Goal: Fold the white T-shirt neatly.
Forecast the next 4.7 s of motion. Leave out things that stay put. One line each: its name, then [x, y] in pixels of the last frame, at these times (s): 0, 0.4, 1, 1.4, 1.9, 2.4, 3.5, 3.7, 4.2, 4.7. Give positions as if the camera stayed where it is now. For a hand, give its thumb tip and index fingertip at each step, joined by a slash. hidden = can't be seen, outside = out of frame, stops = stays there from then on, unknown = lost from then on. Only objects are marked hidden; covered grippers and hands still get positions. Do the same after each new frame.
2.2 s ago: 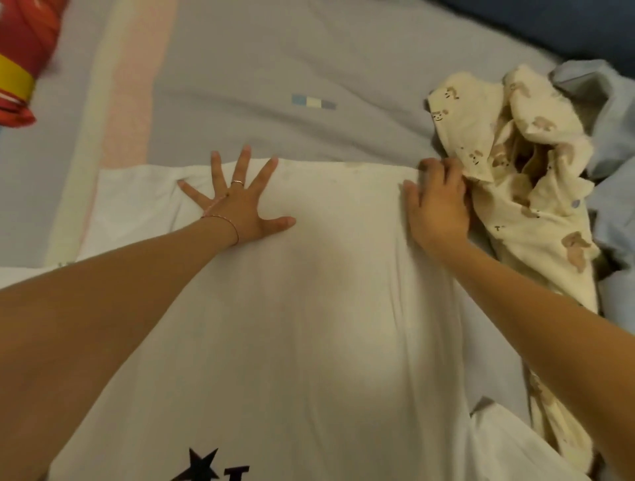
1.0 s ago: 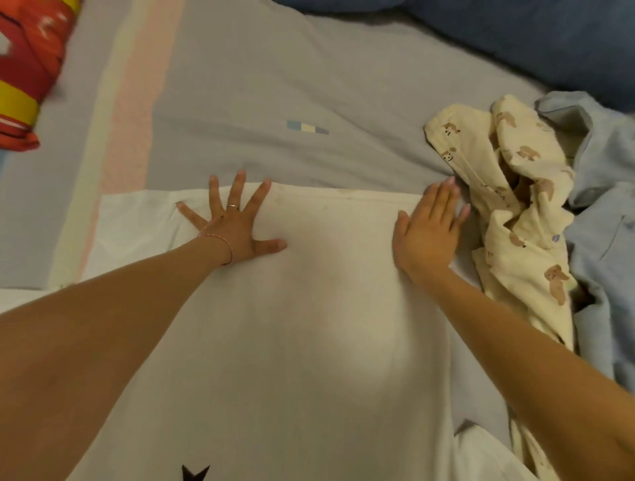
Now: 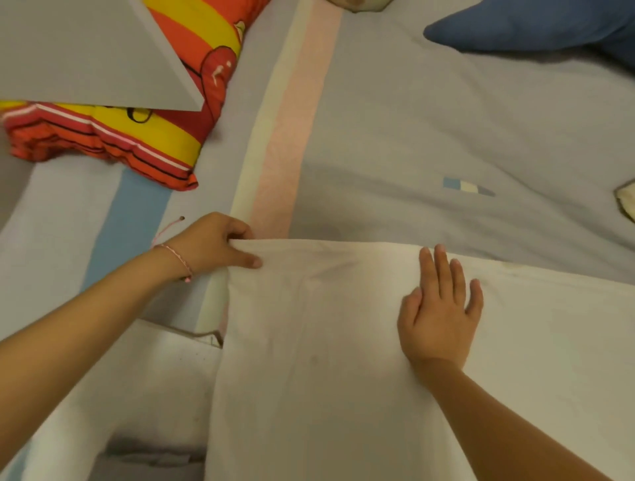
white T-shirt with navy R and star print: [387, 407] [381, 400] [381, 416] outside outside outside outside outside outside outside
left hand: [260, 264]/[248, 257] [239, 233]/[238, 225] [288, 274]/[286, 224] [373, 443]/[366, 378] outside outside outside outside outside outside
right hand: [420, 288]/[430, 253] [421, 289]/[430, 251] [415, 285]/[428, 249] [403, 387]/[407, 333] outside outside outside outside outside outside

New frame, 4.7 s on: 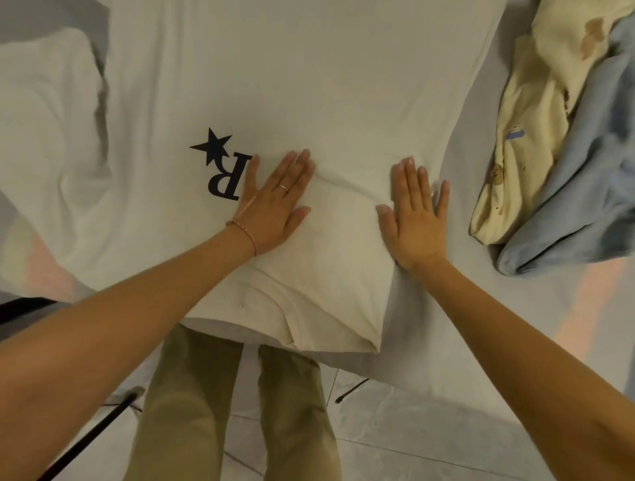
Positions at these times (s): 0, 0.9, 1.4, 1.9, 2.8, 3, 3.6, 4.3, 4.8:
white T-shirt with navy R and star print: [273, 119] [282, 115] [263, 120] [249, 111] [248, 114] [270, 121] [270, 125] [279, 140] [250, 241]
left hand: [307, 203]/[310, 161] [244, 266]/[262, 229] outside [1, 143]/outside [130, 265]/[143, 212] [115, 272]/[104, 219] [67, 293]/[86, 268] [134, 282]/[167, 257] [30, 347]/[16, 369]
right hand: [385, 203]/[403, 165] [366, 326]/[390, 298] [231, 210]/[243, 180] [112, 214]/[131, 187] [268, 171]/[230, 181] [219, 224]/[244, 204] [245, 314]/[293, 254] [346, 313]/[334, 312] [363, 453]/[340, 447]

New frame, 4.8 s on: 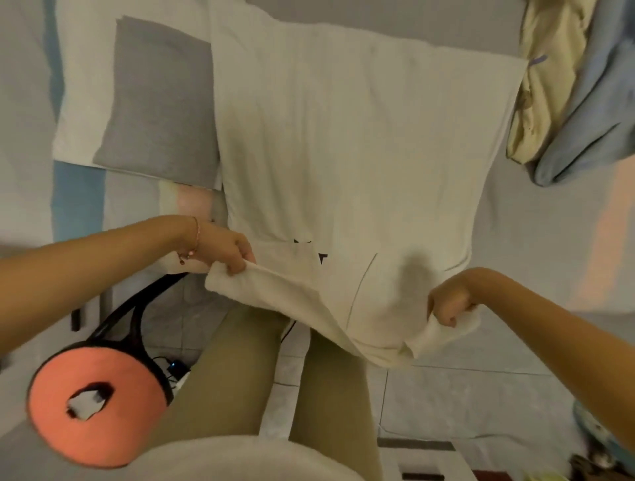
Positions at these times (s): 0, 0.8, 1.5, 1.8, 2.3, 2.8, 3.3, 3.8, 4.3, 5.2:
white T-shirt with navy R and star print: [347, 188] [364, 139] [364, 132] [362, 132] [341, 121] [288, 110] [286, 111] [287, 102] outside [314, 142]
left hand: [236, 277]/[241, 285] [273, 43]/[273, 34] [325, 181]/[323, 148] [284, 201]/[256, 174] [244, 191]/[237, 193] [214, 189]/[217, 179] [229, 178]/[227, 182] [202, 143]/[213, 152] outside [247, 206]/[249, 214]
right hand: [453, 322]/[432, 328] [501, 76]/[492, 70] [419, 182]/[433, 153] [451, 227]/[472, 237] [405, 186]/[413, 177] [246, 191]/[241, 173] [249, 191]/[237, 168] [368, 163]/[371, 140] outside [329, 116]/[340, 84]

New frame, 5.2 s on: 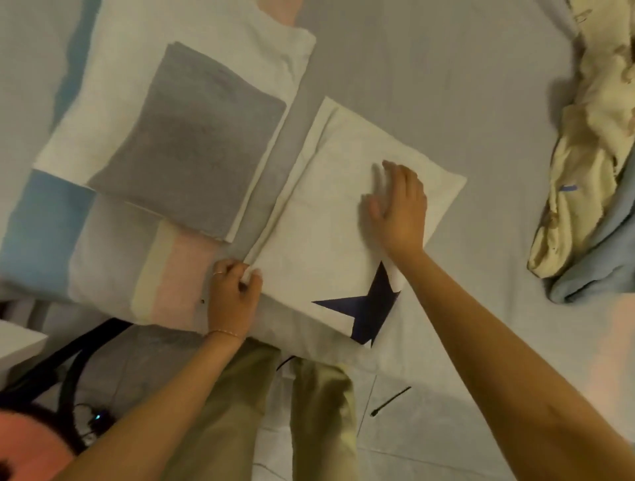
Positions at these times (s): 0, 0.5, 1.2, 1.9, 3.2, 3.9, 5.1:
white T-shirt with navy R and star print: [347, 218] [345, 228] [344, 223] [358, 215] [352, 217] [208, 2] [192, 112]
left hand: [257, 270]/[256, 279] [260, 268]/[252, 272] [248, 262]/[246, 265] [289, 269]/[270, 233] [291, 259]/[287, 245] outside [183, 178]/[126, 133]
right hand: [369, 196]/[385, 167] [336, 153]/[354, 134] [332, 124]/[342, 118] [304, 235]/[277, 219] [383, 290]/[383, 280] [266, 88]/[270, 73] [199, 135]/[183, 99]

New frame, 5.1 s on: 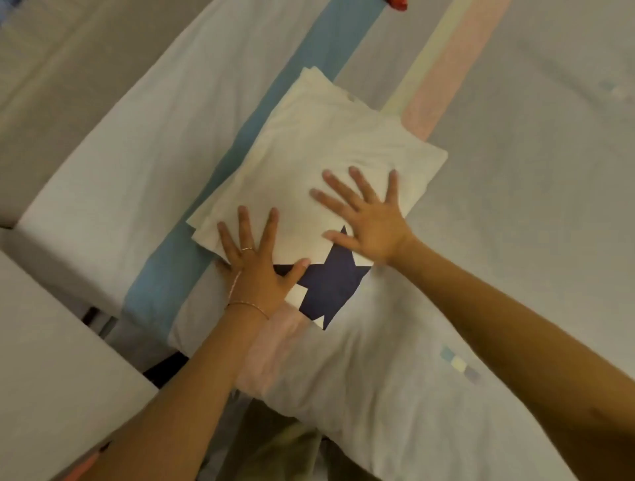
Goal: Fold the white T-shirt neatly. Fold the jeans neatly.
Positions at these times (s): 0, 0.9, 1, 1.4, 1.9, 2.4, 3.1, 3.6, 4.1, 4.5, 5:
white T-shirt with navy R and star print: [317, 193] [312, 189] [305, 191] [346, 210] stops
left hand: [306, 259]/[271, 211] [346, 274]/[283, 211] [398, 287]/[337, 228] outside/[553, 422] [620, 478]/[556, 423] outside unknown
right hand: [328, 223]/[323, 189] [427, 198]/[436, 165] [466, 259]/[467, 227] outside outside outside unknown

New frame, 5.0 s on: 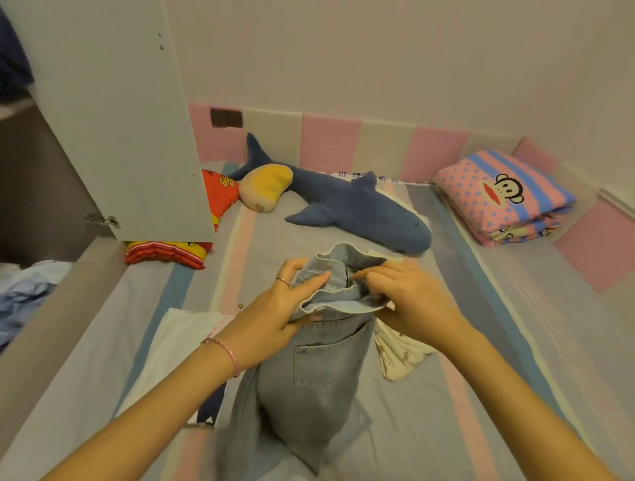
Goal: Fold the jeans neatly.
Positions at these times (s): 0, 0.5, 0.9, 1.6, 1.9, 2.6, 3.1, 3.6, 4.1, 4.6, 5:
light blue jeans: [308, 372] [302, 402] [306, 379] [306, 398] [308, 405] [305, 395] [298, 390] [295, 397] [299, 403] [319, 400] [353, 240]
left hand: [313, 312]/[332, 270] [311, 335]/[333, 302] [334, 348]/[333, 296] [330, 357]/[317, 352] [324, 363]/[305, 363] [315, 315]/[321, 311] [304, 304]/[309, 299] [311, 313]/[314, 305] [299, 318]/[306, 305] [306, 329]/[300, 332] [349, 54]/[341, 28]
right hand: [367, 305]/[364, 296] [357, 333]/[346, 324] [357, 296]/[348, 300] [348, 316]/[345, 325] [343, 326]/[340, 334] [361, 328]/[358, 319] [339, 338]/[344, 321] [330, 332]/[333, 317] [347, 324]/[343, 320] [371, 303]/[374, 304] [445, 27]/[452, 22]

